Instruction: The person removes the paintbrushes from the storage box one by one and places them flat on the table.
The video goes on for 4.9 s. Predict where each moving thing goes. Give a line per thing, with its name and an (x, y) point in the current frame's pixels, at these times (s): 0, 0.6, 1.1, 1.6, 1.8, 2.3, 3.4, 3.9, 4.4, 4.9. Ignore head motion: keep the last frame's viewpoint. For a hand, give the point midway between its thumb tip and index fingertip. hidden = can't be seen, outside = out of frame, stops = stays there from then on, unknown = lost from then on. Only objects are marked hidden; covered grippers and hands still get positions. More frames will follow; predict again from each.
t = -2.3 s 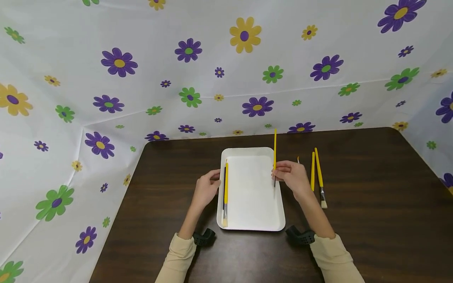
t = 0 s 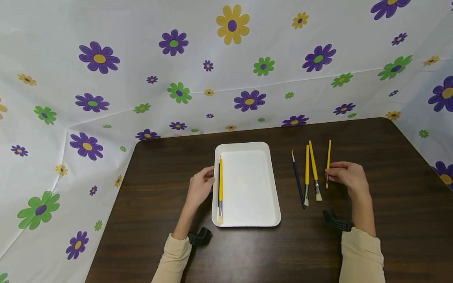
thin yellow paintbrush: (328, 164) (326, 165) (322, 165) (316, 167) stops
right hand: (333, 167) (331, 170) (331, 172) (331, 171) (331, 169) (316, 157) (267, 164) (250, 172) (236, 183) (229, 191)

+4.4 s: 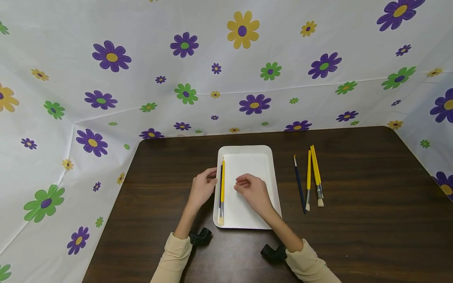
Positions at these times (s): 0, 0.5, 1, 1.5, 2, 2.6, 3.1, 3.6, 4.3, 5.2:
right hand: (239, 185) (231, 192) (226, 197) (224, 198) stops

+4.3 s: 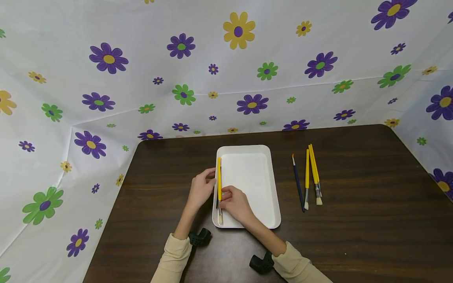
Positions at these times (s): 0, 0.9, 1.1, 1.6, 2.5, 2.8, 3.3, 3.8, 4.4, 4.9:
thick yellow paintbrush: (219, 190) (220, 191) (220, 191) (222, 187) (243, 165) (252, 159) (269, 150) (285, 146) (303, 144) (314, 148)
right hand: (222, 199) (222, 200) (222, 199) (224, 195) (247, 175) (255, 169) (272, 161) (288, 156) (306, 154) (316, 159)

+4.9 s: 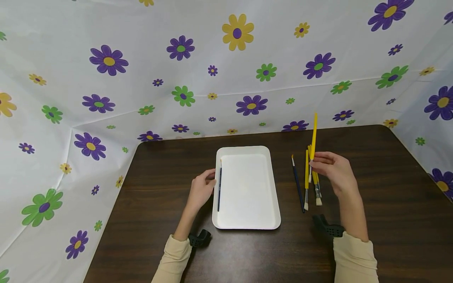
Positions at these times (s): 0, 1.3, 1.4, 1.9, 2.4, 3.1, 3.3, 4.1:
thick yellow paintbrush: (313, 149) (287, 176) stops
right hand: (316, 159) (291, 181) (291, 182) (292, 181) (296, 165) (294, 162) (288, 164) (277, 169)

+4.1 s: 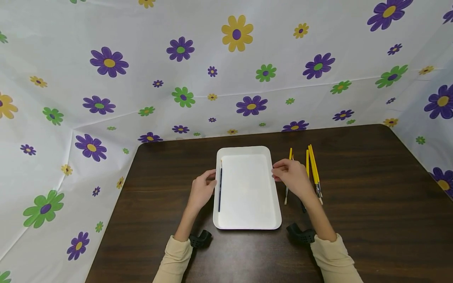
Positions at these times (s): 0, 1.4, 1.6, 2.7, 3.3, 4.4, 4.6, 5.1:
right hand: (277, 170) (258, 176) (254, 178) (239, 187) (235, 189) (224, 193) (223, 194) (220, 196)

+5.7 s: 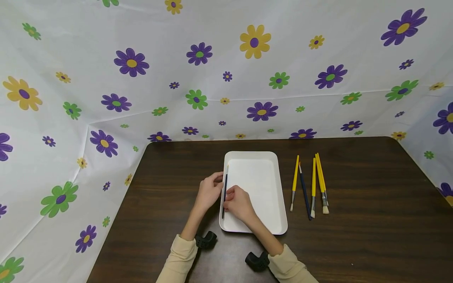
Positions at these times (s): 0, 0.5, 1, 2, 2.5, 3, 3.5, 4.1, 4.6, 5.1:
thin dark blue paintbrush: (225, 191) (230, 189) (245, 177) (272, 170) (285, 171) (296, 171) (306, 177) (307, 179) stops
right hand: (228, 201) (234, 198) (248, 189) (274, 177) (290, 170) (301, 174) (312, 178) (313, 181) stops

